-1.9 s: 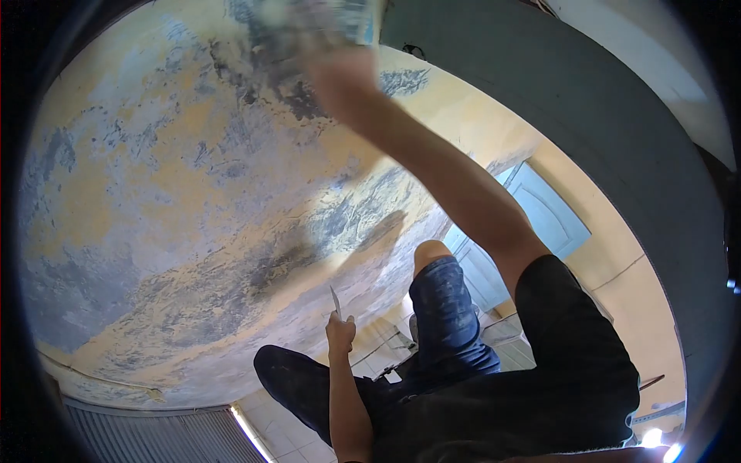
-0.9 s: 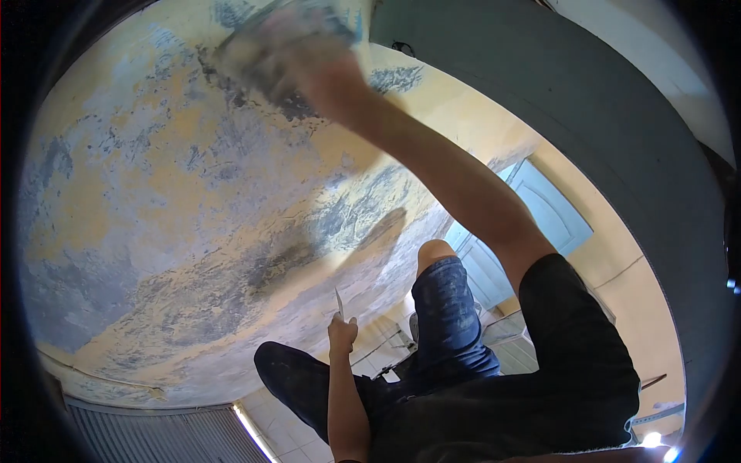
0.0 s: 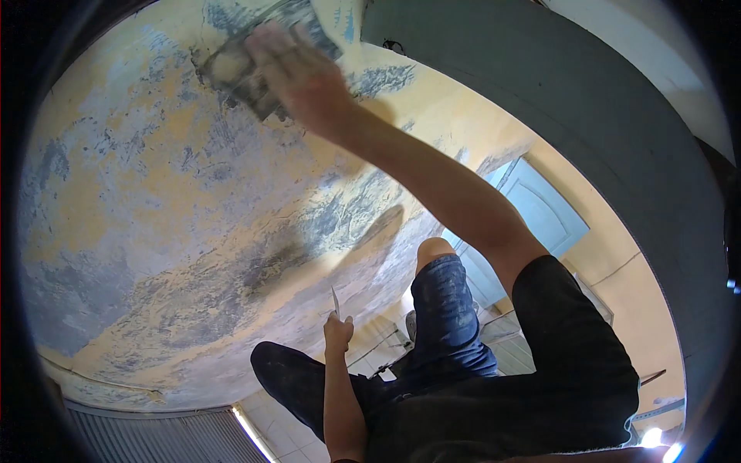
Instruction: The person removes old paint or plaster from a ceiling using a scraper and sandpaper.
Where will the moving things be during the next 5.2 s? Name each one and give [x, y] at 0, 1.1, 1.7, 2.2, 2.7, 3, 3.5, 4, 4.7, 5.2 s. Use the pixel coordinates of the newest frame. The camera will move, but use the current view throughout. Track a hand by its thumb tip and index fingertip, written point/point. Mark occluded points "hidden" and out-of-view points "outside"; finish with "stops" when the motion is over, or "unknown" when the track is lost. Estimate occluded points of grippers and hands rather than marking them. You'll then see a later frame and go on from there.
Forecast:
dark worn sandpaper sheet: [266, 58] [307, 14] [290, 29] [258, 50] [295, 23] [265, 44] [271, 32] [260, 48] [253, 52] [310, 12]
right hand: [268, 74]/[256, 42] [295, 42]/[301, 6] [288, 55]/[289, 20] [261, 68]/[259, 33] [289, 54]/[298, 11] [266, 74]/[261, 32] [253, 82]/[269, 42] [267, 64]/[256, 40] [263, 79]/[249, 34] [283, 40]/[288, 4]

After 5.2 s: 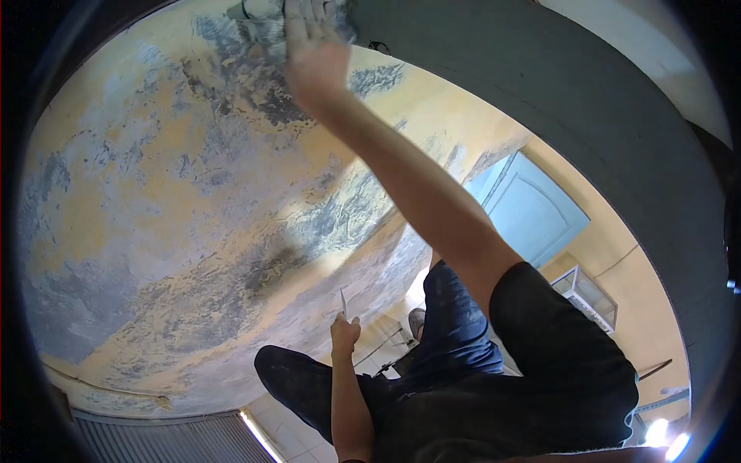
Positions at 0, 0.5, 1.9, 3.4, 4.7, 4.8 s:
dark worn sandpaper sheet: [295, 17] [253, 79] [283, 48] [339, 230] [368, 298] [367, 298]
metal scraper with wooden handle: [344, 307] [347, 308] [344, 311] [339, 308] [342, 282] [340, 283]
left hand: [358, 319]/[346, 318] [360, 321]/[347, 318] [354, 323]/[341, 319] [352, 315]/[333, 310] [354, 295]/[364, 293] [353, 295]/[362, 293]
right hand: [271, 47]/[274, 11] [259, 96]/[244, 64] [288, 62]/[289, 23] [345, 241]/[344, 226] [361, 310]/[351, 317] [360, 312]/[351, 317]

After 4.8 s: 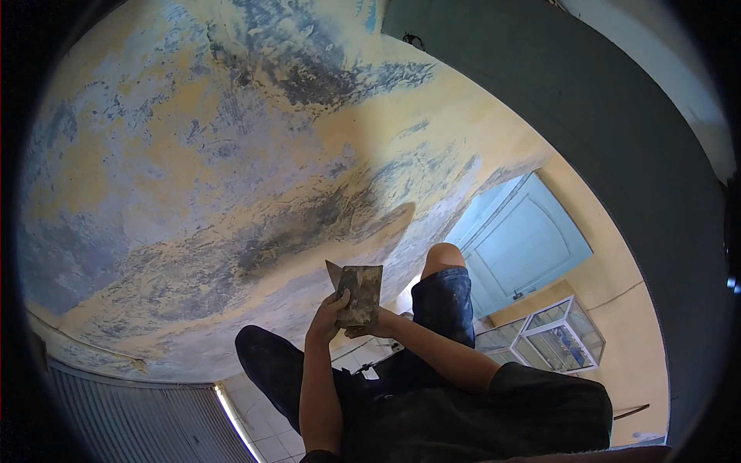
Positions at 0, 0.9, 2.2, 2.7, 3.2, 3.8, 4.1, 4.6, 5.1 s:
dark worn sandpaper sheet: [360, 295] [297, 239] [232, 38] stops
metal scraper with wooden handle: [335, 275] [355, 272] [381, 91] [378, 90] [379, 67] [376, 84] [379, 59] [377, 90] [392, 96]
left hand: [346, 290]/[356, 290] [292, 250]/[279, 250] [206, 29]/[211, 0] stops
right hand: [351, 308]/[340, 312] [353, 296]/[349, 299] [411, 128]/[404, 114] [411, 126]/[403, 111] [411, 108]/[400, 95] [410, 119]/[401, 104] [411, 101]/[398, 87] [408, 125]/[398, 112] [408, 136]/[395, 122]

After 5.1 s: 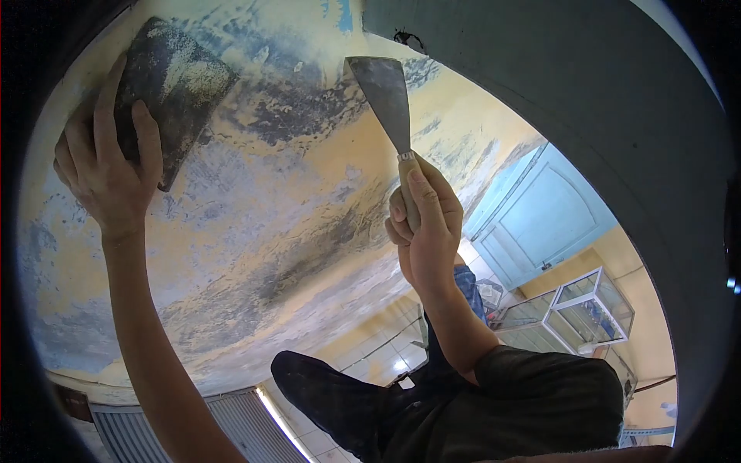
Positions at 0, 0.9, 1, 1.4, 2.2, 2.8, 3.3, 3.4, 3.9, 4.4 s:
left hand: [132, 101]/[124, 66] [135, 104]/[126, 69] [132, 98]/[121, 63] [136, 102]/[128, 69] [134, 106]/[118, 81] stops
right hand: [420, 173]/[400, 151] [406, 186]/[407, 148] [401, 184]/[403, 148] [401, 187]/[404, 154] [401, 189]/[408, 149] [412, 173]/[418, 137] [408, 177]/[413, 141] [412, 164]/[418, 130] [409, 175]/[412, 140] [408, 172]/[408, 137]

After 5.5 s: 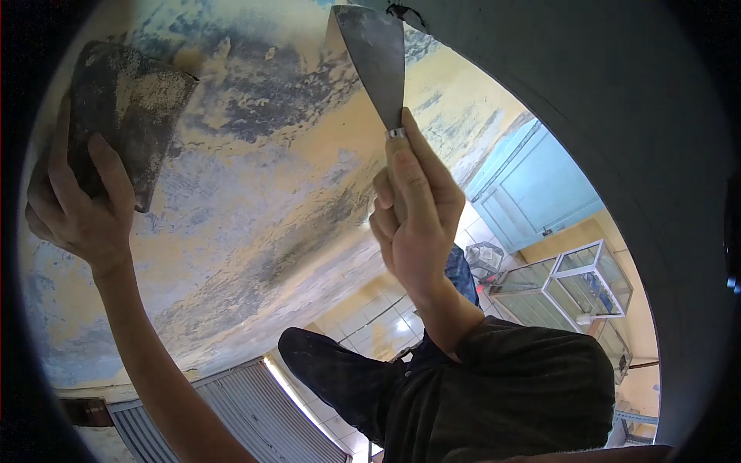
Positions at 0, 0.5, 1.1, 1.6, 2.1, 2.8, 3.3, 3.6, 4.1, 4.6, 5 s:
metal scraper with wooden handle: [384, 90] [377, 114] [360, 115] [360, 111] [352, 92] [381, 110] [336, 120] [365, 99] [386, 85] [387, 84] [381, 81]
right hand: [406, 156]/[401, 112] [400, 183]/[396, 137] [375, 188]/[366, 139] [386, 183]/[371, 136] [368, 172]/[357, 123] [401, 170]/[394, 127] [374, 185]/[368, 138] [419, 150]/[404, 118] [449, 128]/[439, 110] [449, 130]/[441, 107] [442, 123]/[433, 101]

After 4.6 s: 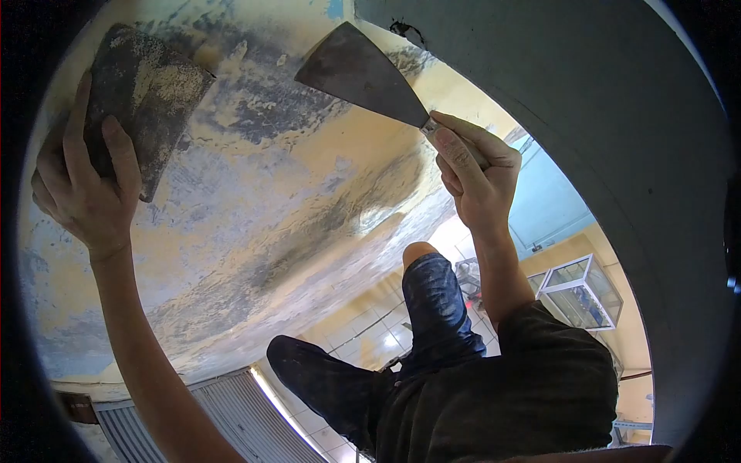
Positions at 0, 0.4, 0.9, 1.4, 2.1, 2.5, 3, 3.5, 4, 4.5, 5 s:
metal scraper with wooden handle: [387, 95] [381, 92] [372, 105] [368, 99] [355, 94] [348, 97] [356, 103] [358, 101] [357, 96] [356, 91] [353, 104]
right hand: [442, 139]/[436, 118] [436, 133]/[428, 112] [423, 150]/[411, 132] [421, 148]/[407, 127] [403, 148]/[390, 121] [398, 150]/[382, 127] [403, 157]/[393, 130] [411, 154]/[396, 130] [406, 145]/[393, 122] [410, 144]/[394, 121] [408, 157]/[392, 133]

